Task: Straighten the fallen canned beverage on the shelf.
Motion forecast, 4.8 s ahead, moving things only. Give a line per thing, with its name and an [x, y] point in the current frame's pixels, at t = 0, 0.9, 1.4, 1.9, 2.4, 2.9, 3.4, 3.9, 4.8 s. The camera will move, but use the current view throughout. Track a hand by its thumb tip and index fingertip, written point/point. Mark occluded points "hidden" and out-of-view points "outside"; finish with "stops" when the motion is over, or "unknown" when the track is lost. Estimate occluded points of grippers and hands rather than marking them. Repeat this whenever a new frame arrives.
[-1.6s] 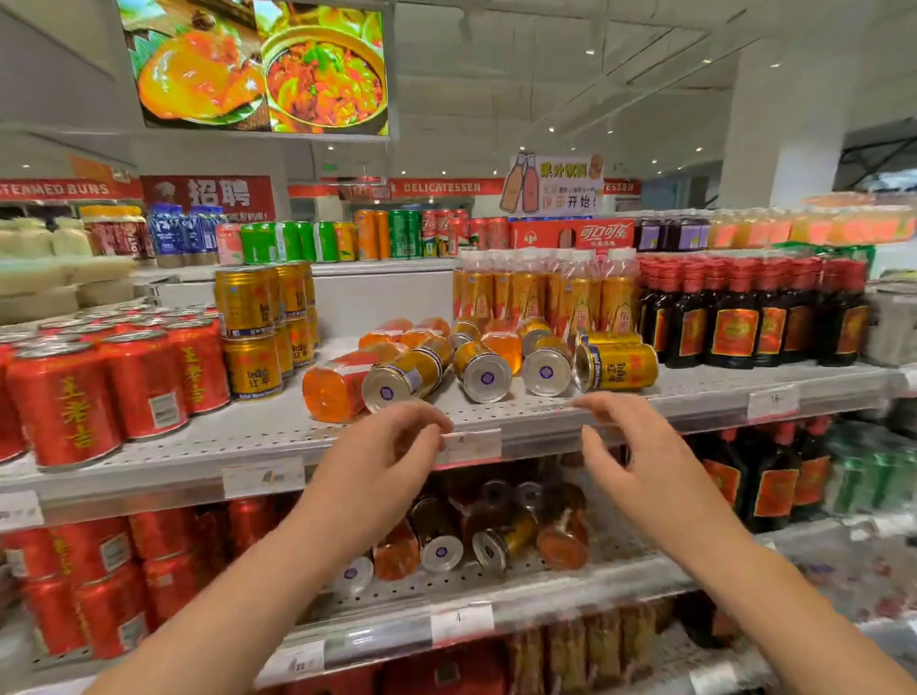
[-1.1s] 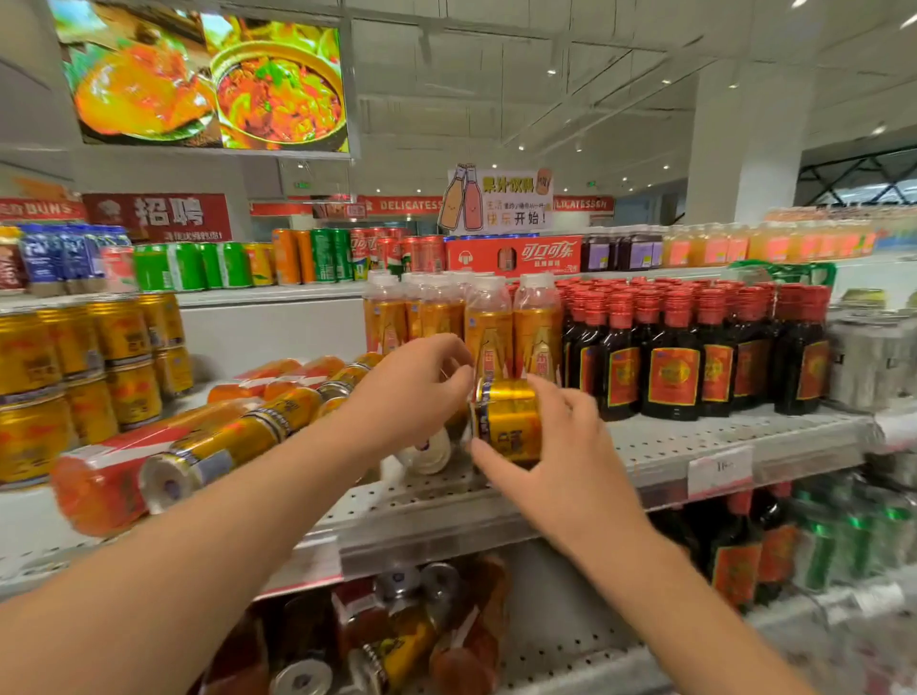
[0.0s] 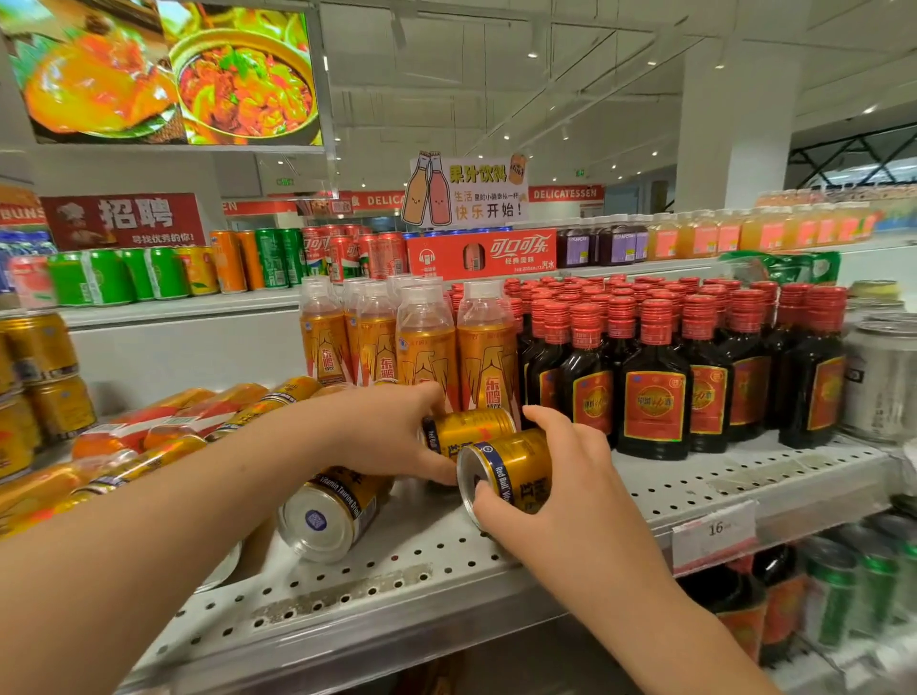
gold Red Bull can: [513, 473] outside outside outside outside outside stops
gold Red Bull can: [470, 430] outside outside outside outside outside stops
gold Red Bull can: [163, 471] [163, 471] [163, 471] hidden hidden hidden hidden hidden [135, 493]
gold Red Bull can: [209, 518] [209, 518] [209, 518] [209, 518] [209, 518] [209, 518] [209, 518] [222, 517] [157, 540]
gold Red Bull can: [334, 509] [334, 509] [334, 509] [334, 509] [334, 509] [334, 509] [334, 509] [331, 494] [306, 508]
left hand: [468, 473]/[447, 416] outside outside outside outside outside [173, 534]/[221, 432] [236, 538]/[267, 448] [131, 549]/[111, 440]
right hand: [474, 492]/[520, 401] outside outside outside outside outside [275, 533]/[321, 447] [293, 520]/[318, 426] [224, 471]/[238, 428]

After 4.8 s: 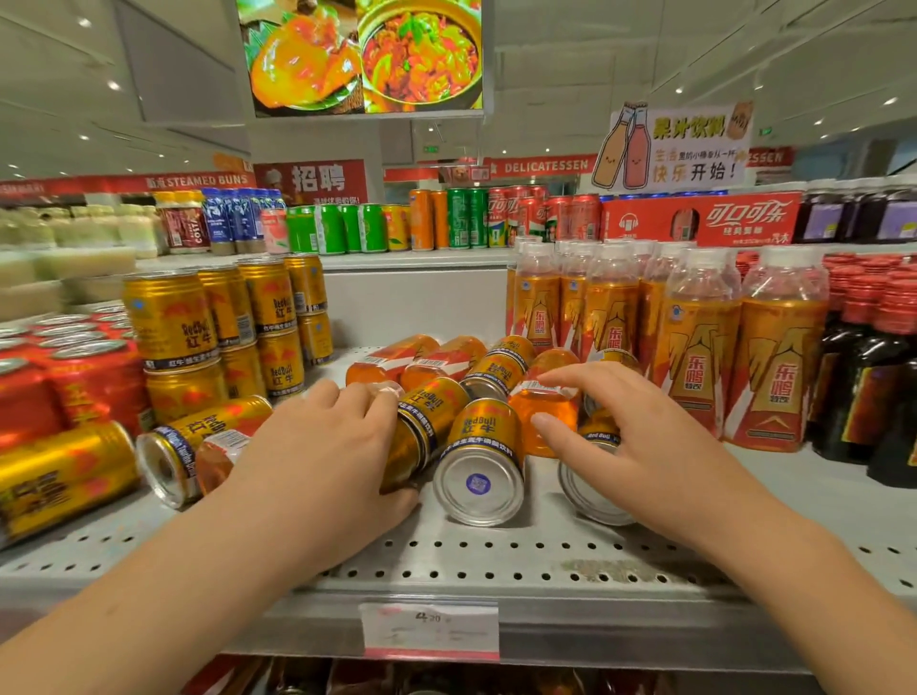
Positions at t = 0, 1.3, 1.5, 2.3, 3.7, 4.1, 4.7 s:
gold Red Bull can: [423, 423] hidden hidden hidden [396, 407] stops
gold Red Bull can: [602, 473] [612, 451] stops
orange energy drink bottle: [236, 447] [290, 447] [290, 443] [515, 324] [822, 457] [802, 429] [802, 429]
left hand: [437, 474]/[412, 372] [282, 512]/[255, 391] [279, 512]/[261, 407] [494, 391]/[462, 275] [656, 386]/[640, 348] [411, 346]/[407, 323] [418, 423]/[397, 374]
right hand: [539, 420]/[532, 379] [349, 366]/[366, 360] [356, 368]/[372, 364] [641, 251]/[621, 276] [814, 450]/[832, 384] [553, 356]/[554, 318] [415, 407]/[414, 367]

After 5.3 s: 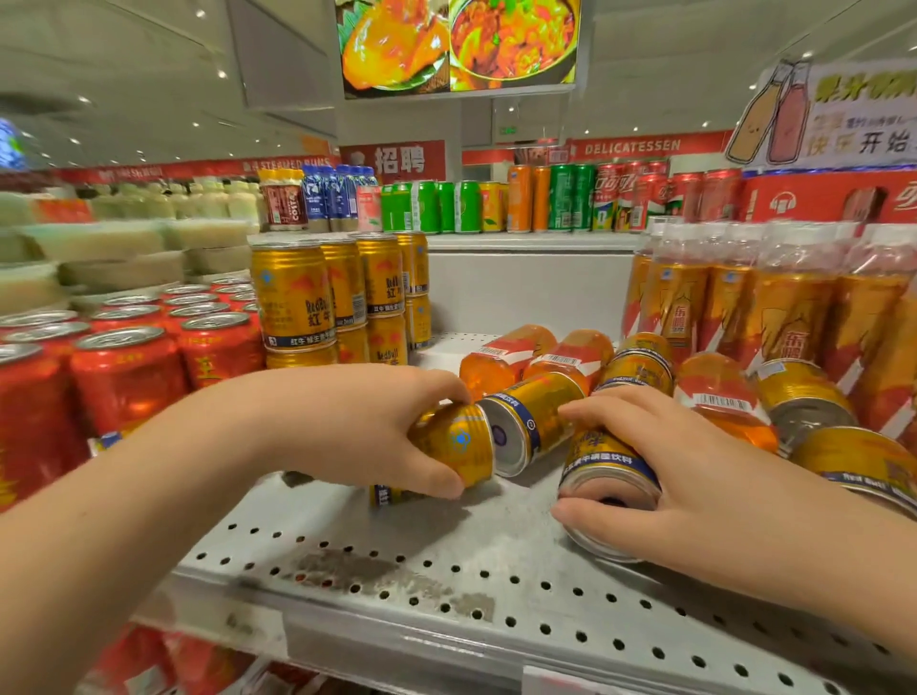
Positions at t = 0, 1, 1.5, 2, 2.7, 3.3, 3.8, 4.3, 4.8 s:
gold Red Bull can: [437, 447] [437, 385] [418, 377] stops
gold Red Bull can: [530, 418] [530, 418] [530, 410] [474, 435] [387, 439] [378, 437] stops
gold Red Bull can: [609, 480] [591, 474] [586, 469] [572, 474] [491, 437] [517, 428] stops
gold Red Bull can: [857, 470] [857, 470] [857, 470] [857, 470] [857, 470] [857, 470] [872, 523] [737, 530] [474, 516]
left hand: [481, 484]/[490, 393] [442, 415]/[464, 351] [542, 408]/[538, 369] [483, 437]/[483, 383] [384, 463]/[382, 420] [492, 462]/[490, 425] outside/[876, 452] [800, 632]/[716, 458] [458, 630]/[450, 465]
right hand: [558, 516]/[543, 401] [539, 492]/[542, 394] [561, 483]/[551, 387] [539, 495]/[546, 384] [452, 451]/[474, 359] [602, 472]/[597, 377] outside/[910, 452] [870, 523]/[825, 448] [573, 529]/[543, 461]

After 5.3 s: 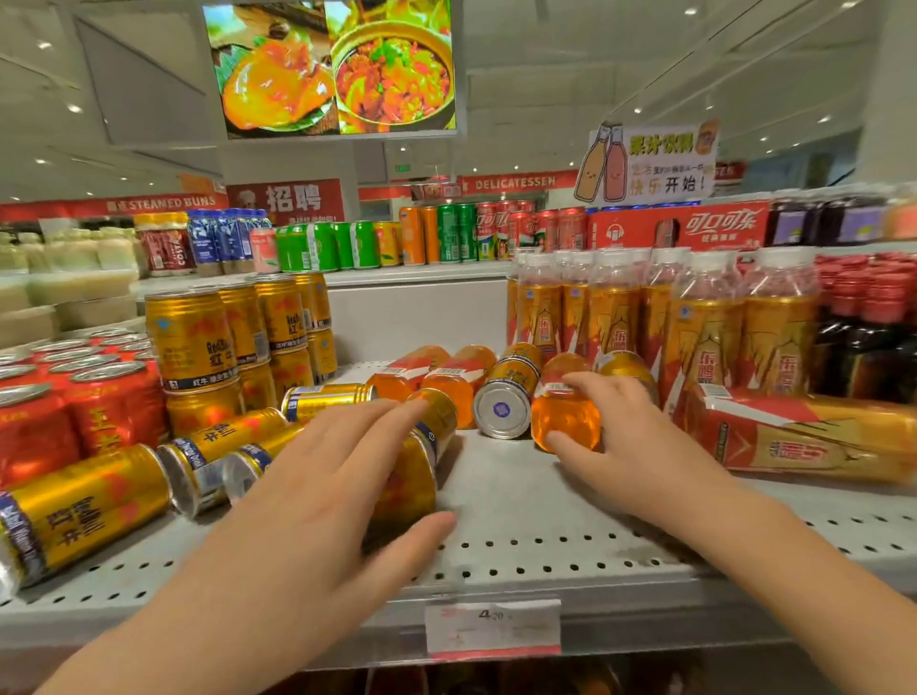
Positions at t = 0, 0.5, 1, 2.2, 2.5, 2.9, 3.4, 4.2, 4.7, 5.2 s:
gold Red Bull can: [398, 487] [359, 488] stops
gold Red Bull can: [626, 373] [626, 373] [626, 373] [577, 341] [584, 347] [557, 344] [499, 379] [491, 437] [467, 452] [464, 434]
orange energy drink bottle: [565, 401] [583, 389] [630, 432] [673, 449] [697, 464] [646, 414] [645, 425] stops
left hand: [524, 439]/[514, 393] [623, 425]/[572, 382] [712, 467]/[642, 420] [601, 339]/[571, 311] [608, 348]/[572, 307] [577, 345]/[546, 300] [522, 386]/[497, 321] [514, 467]/[498, 408] [480, 417]/[479, 400] [425, 355]/[393, 354]
right hand: [548, 433]/[559, 370] [662, 450]/[636, 392] [724, 441]/[688, 405] [697, 513]/[669, 427] [673, 509]/[664, 423] [601, 429]/[638, 407] [499, 442]/[523, 319] [495, 498]/[481, 396] [516, 438]/[467, 372] [467, 327]/[469, 311]

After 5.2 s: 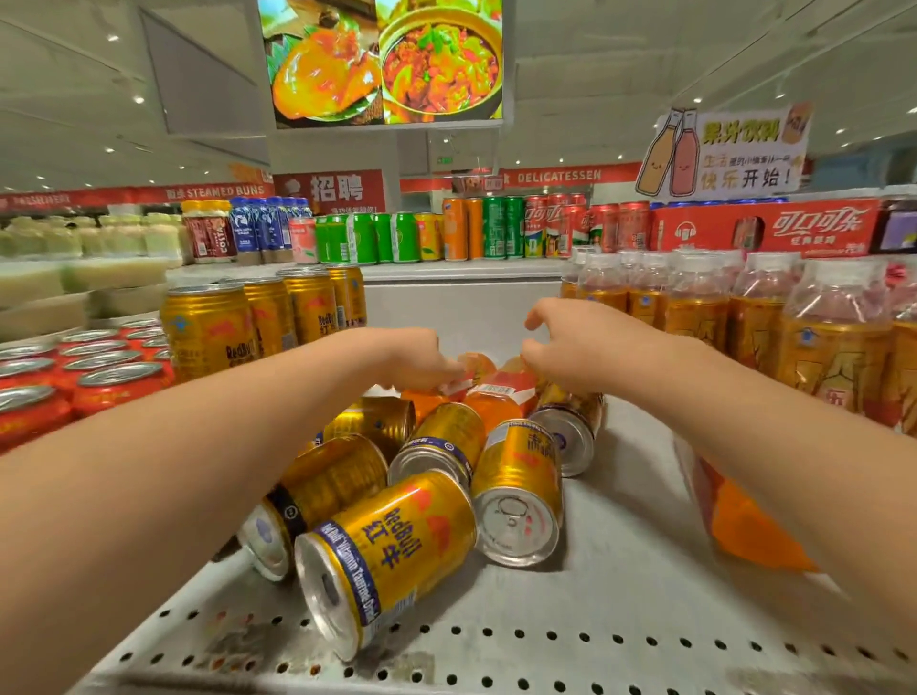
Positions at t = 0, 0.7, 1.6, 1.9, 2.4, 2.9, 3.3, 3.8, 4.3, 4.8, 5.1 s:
gold Red Bull can: [370, 423] [370, 423] [370, 423] [370, 423] [370, 423] [370, 423] [370, 423] [370, 423] [370, 423] [370, 423] [427, 348]
orange energy drink bottle: [441, 387] [427, 390] [458, 310] [521, 295] [703, 475] [730, 539] [740, 568] [729, 547] [715, 548] stops
orange energy drink bottle: [504, 394] [501, 399] [578, 318] [717, 328] outside outside outside outside outside hidden hidden
left hand: [469, 367]/[432, 361] [477, 373]/[443, 377] [494, 274]/[461, 286] [579, 243]/[532, 260] [910, 531]/[720, 398] [829, 690]/[822, 500] [787, 672]/[835, 519] [796, 648]/[784, 470] [717, 525]/[674, 402] [432, 347]/[453, 316] [434, 366]/[439, 342]
right hand: [521, 339]/[522, 319] [464, 381]/[507, 381] [532, 313]/[562, 249] [653, 337]/[686, 238] outside outside outside outside outside/[836, 425] [611, 358]/[589, 310] [560, 346]/[545, 306]

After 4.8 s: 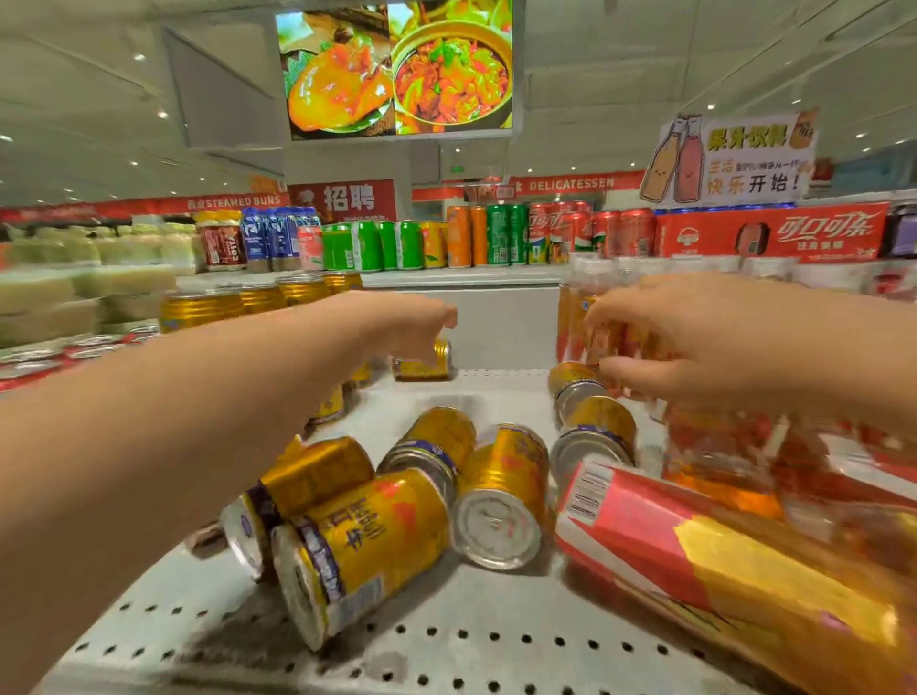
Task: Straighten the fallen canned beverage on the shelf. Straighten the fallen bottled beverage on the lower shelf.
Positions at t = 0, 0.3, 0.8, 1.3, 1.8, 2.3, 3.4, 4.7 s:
gold Red Bull can: [421, 360] [424, 358] [422, 366] [382, 381] [349, 408] [338, 420] [323, 429] [323, 429]
left hand: [426, 352]/[449, 321] [432, 371]/[438, 348] [438, 379]/[431, 339] [412, 387]/[396, 337] [392, 416]/[382, 369] [389, 414]/[390, 378] [388, 384]/[379, 361] outside
right hand: [591, 361]/[574, 315] [545, 350]/[534, 311] [524, 358]/[509, 323] [508, 416]/[509, 419] [511, 415]/[515, 424] [508, 407]/[516, 415] [518, 408]/[522, 412] outside

